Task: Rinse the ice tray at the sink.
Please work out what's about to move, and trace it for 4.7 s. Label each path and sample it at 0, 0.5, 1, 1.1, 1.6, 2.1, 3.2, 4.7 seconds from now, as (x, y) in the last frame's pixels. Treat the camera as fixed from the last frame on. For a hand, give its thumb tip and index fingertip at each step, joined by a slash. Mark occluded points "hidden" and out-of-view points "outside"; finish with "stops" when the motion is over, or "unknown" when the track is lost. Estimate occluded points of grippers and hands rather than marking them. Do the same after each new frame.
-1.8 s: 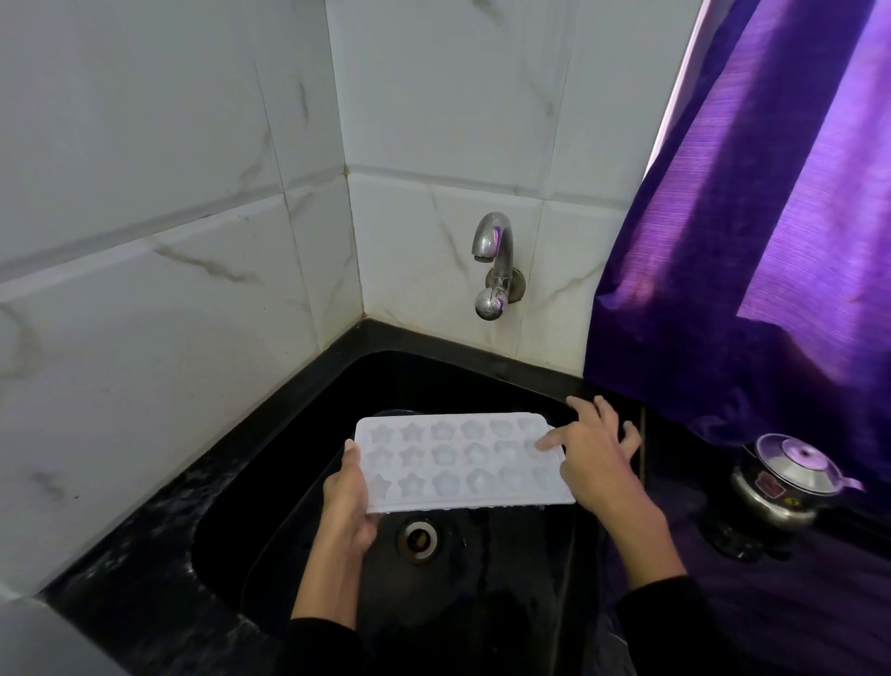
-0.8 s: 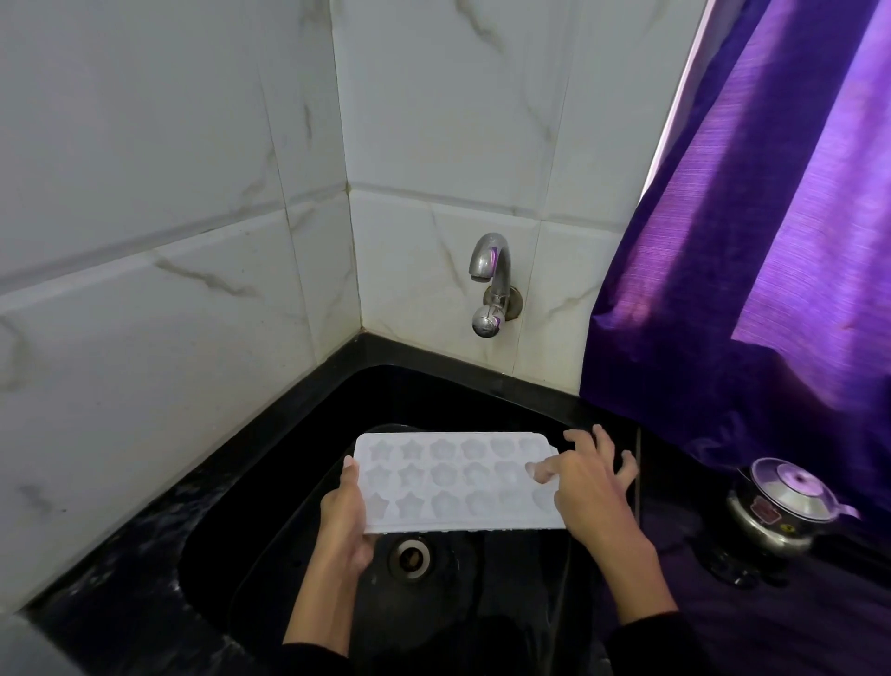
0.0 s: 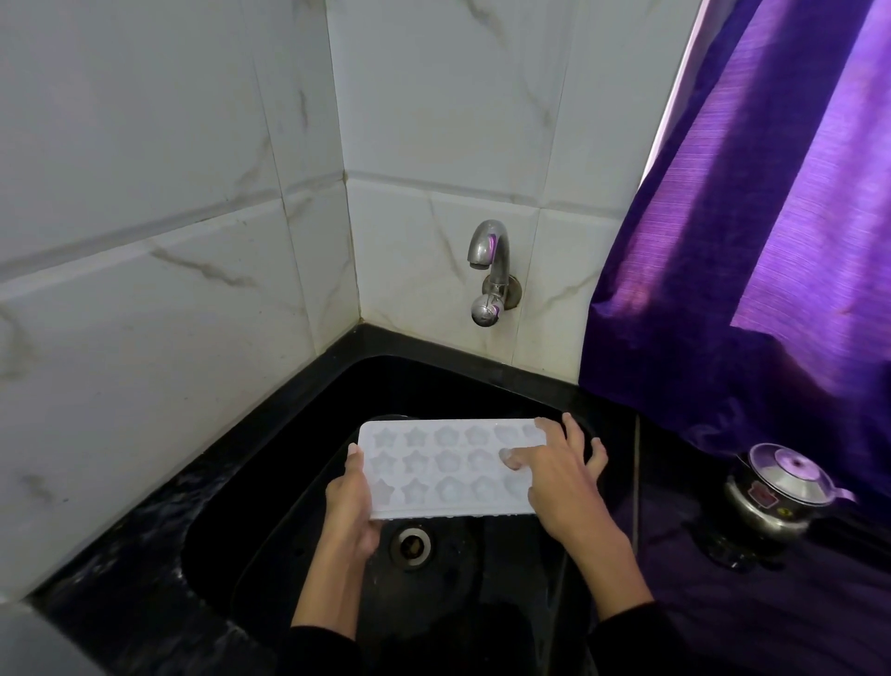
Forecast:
white plastic ice tray: (465, 468) (467, 471) (474, 471) (476, 470) (478, 473) (482, 474) (489, 478) (492, 477)
left hand: (361, 446)/(385, 460) (364, 446)/(390, 464) (369, 445)/(396, 460) (369, 444)/(396, 460) (371, 447)/(397, 464) (376, 448)/(401, 464) (384, 448)/(411, 466) (385, 449)/(412, 469)
right hand: (548, 483)/(505, 447) (551, 488)/(508, 453) (535, 484)/(492, 447) (528, 492)/(479, 457) (530, 495)/(483, 458) (526, 497)/(485, 459) (510, 500)/(465, 468) (460, 478)/(435, 460)

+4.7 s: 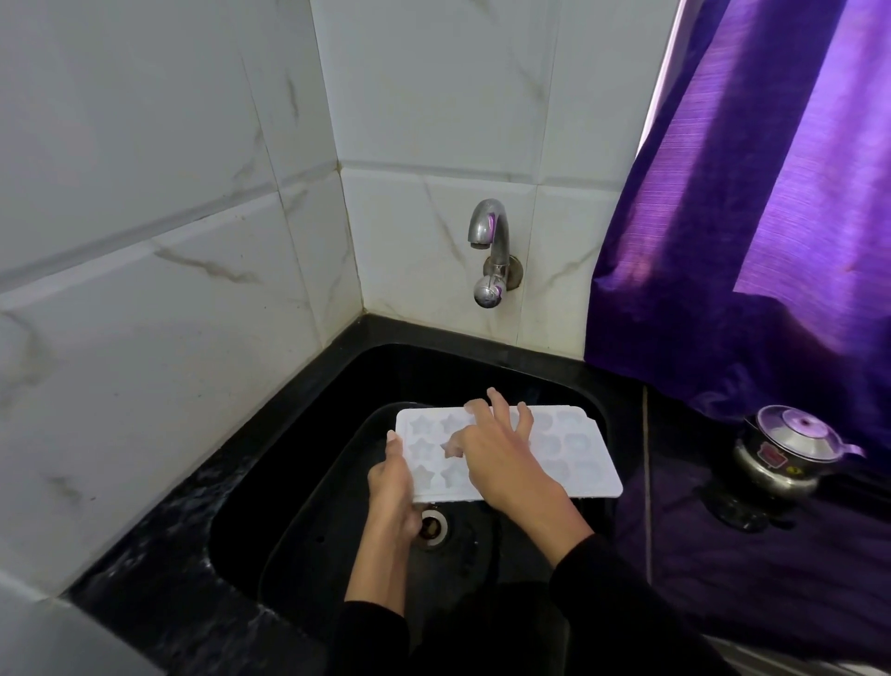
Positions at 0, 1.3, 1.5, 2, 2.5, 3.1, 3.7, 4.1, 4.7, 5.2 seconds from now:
white plastic ice tray: (504, 453) (483, 449) (473, 447) stops
left hand: (398, 433)/(426, 451) (377, 431)/(405, 444) (369, 434)/(395, 446) stops
right hand: (474, 456)/(447, 440) (589, 422)/(532, 386) (617, 455)/(562, 427) (591, 479)/(548, 453) (590, 489)/(541, 458) (569, 489)/(516, 460) (567, 490)/(522, 472) (552, 480)/(510, 453) (528, 493)/(483, 471) (531, 488)/(481, 465)

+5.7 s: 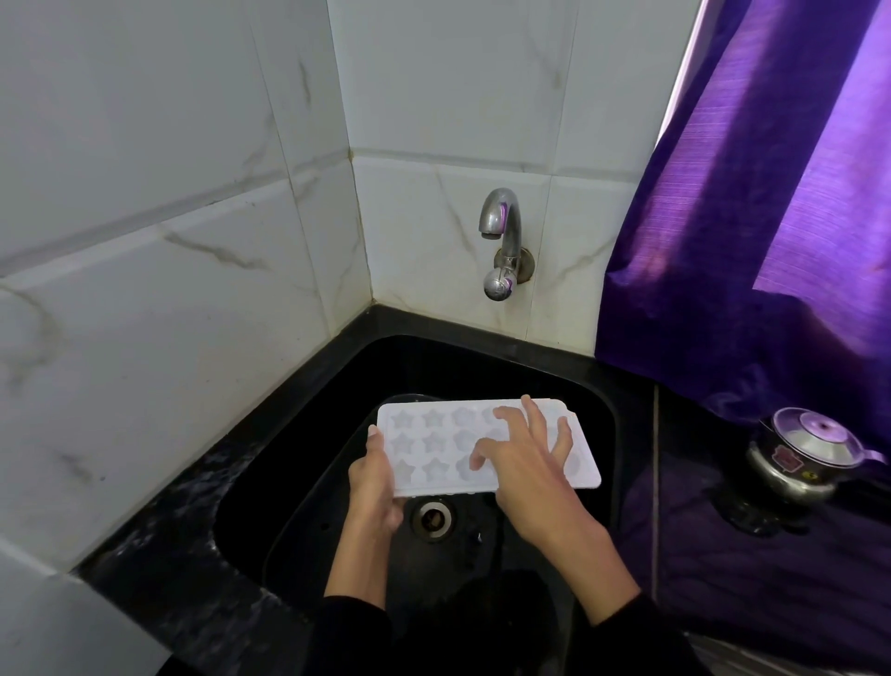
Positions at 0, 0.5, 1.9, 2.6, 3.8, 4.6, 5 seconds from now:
white plastic ice tray: (484, 446) (491, 447) (501, 447) (499, 448) (502, 447) (499, 450) (500, 460)
left hand: (379, 426)/(406, 439) (383, 426)/(411, 441) (392, 427)/(423, 443) (391, 428)/(421, 446) (393, 428)/(420, 444) (392, 428)/(420, 444) (396, 439)/(424, 452)
right hand: (521, 482)/(471, 450) (510, 480)/(466, 457) (479, 484)/(439, 461) (473, 493)/(440, 461) (444, 479)/(409, 454) (506, 445)/(469, 396) (561, 441)/(558, 447)

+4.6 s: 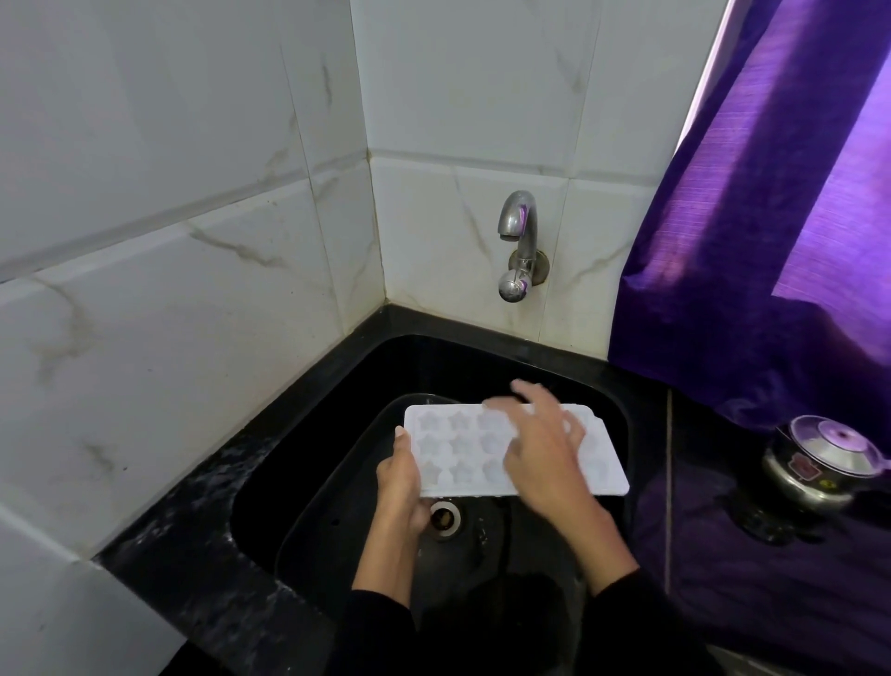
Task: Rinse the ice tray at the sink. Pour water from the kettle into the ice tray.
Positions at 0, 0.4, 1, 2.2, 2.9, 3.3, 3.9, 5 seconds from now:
white plastic ice tray: (512, 450) (513, 460) (516, 451) (510, 422) (629, 505) (846, 603) (857, 641) (850, 640)
small steel kettle with lid: (820, 466) (820, 466) (820, 466) (820, 466) (820, 466) (820, 466) (820, 466) outside
left hand: (407, 426)/(435, 443) (410, 437)/(437, 451) (438, 472)/(458, 489) (456, 462)/(454, 483) (516, 479)/(517, 496) (693, 552)/(691, 537) (732, 543)/(704, 518) outside
right hand: (521, 445)/(484, 396) (575, 443)/(571, 449) (572, 400)/(570, 384) (528, 396)/(534, 358) (730, 488)/(738, 460) outside outside outside

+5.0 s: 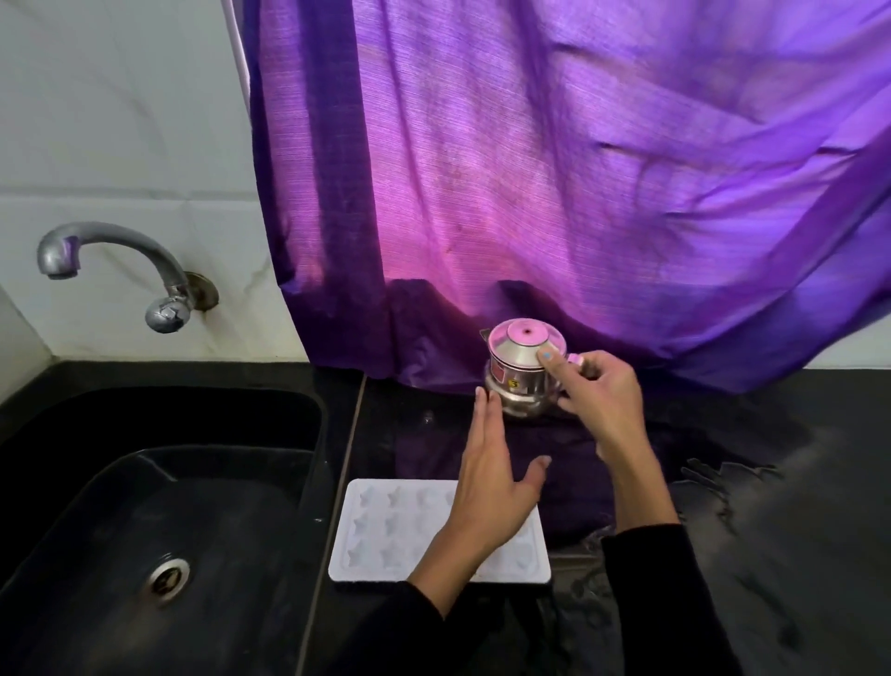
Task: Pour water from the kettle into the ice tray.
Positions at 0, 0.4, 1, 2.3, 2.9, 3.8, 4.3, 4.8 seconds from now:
small steel kettle with lid: (526, 367) (573, 473) (581, 498) (562, 471) (554, 484) (541, 478) (524, 482) (528, 485)
left hand: (546, 453)/(492, 383) (613, 566)/(551, 475) (646, 597)/(576, 506) (600, 559)/(551, 475) (587, 564)/(558, 500) (567, 546)/(527, 484) (553, 546)/(526, 491) (557, 547)/(531, 499)
right hand: (541, 346)/(557, 376) (584, 450)/(607, 475) (586, 466)/(617, 494) (580, 445)/(587, 459) (561, 451)/(571, 462) (557, 451)/(562, 466) (530, 450)/(540, 458) (533, 452)/(543, 461)

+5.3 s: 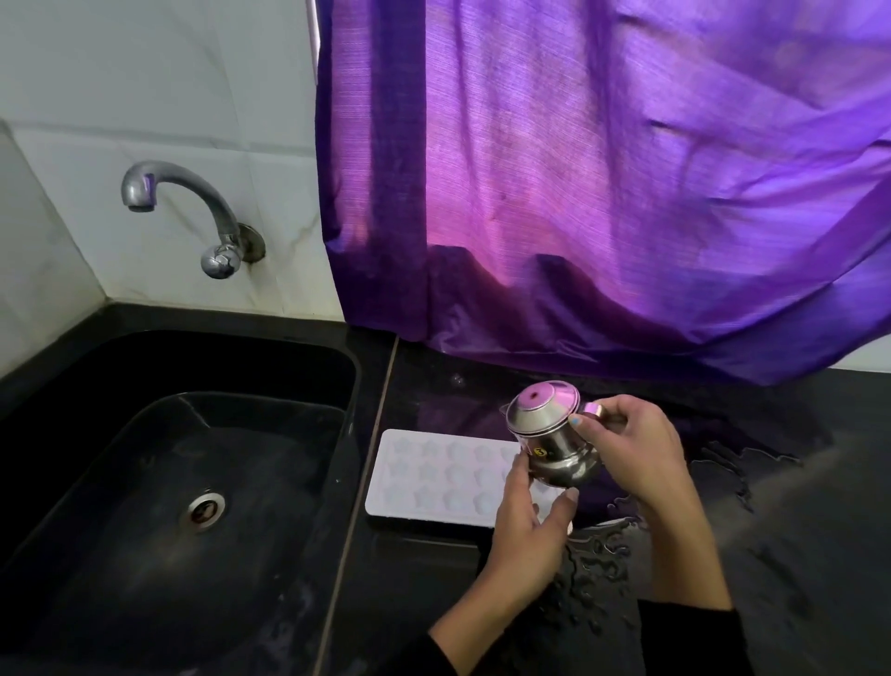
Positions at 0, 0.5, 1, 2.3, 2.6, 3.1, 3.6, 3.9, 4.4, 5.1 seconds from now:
small steel kettle with lid: (553, 432) (527, 430) (525, 430) (493, 422) (495, 424) (473, 416) (464, 417) (471, 417) (564, 425) (622, 476)
left hand: (579, 489)/(540, 436) (558, 483)/(531, 434) (557, 485)/(530, 436) (517, 476)/(492, 432) (516, 478)/(488, 432) (505, 463)/(476, 420) (500, 463)/(470, 421) (497, 463)/(467, 422) (570, 476)/(551, 427) (628, 535)/(627, 489)
right hand: (566, 415)/(580, 422) (541, 406)/(548, 408) (538, 406)/(546, 410) (504, 396)/(511, 401) (508, 404)/(516, 410) (486, 392)/(493, 397) (475, 390)/(482, 394) (486, 401)/(491, 403) (586, 411)/(592, 414) (630, 444)/(643, 461)

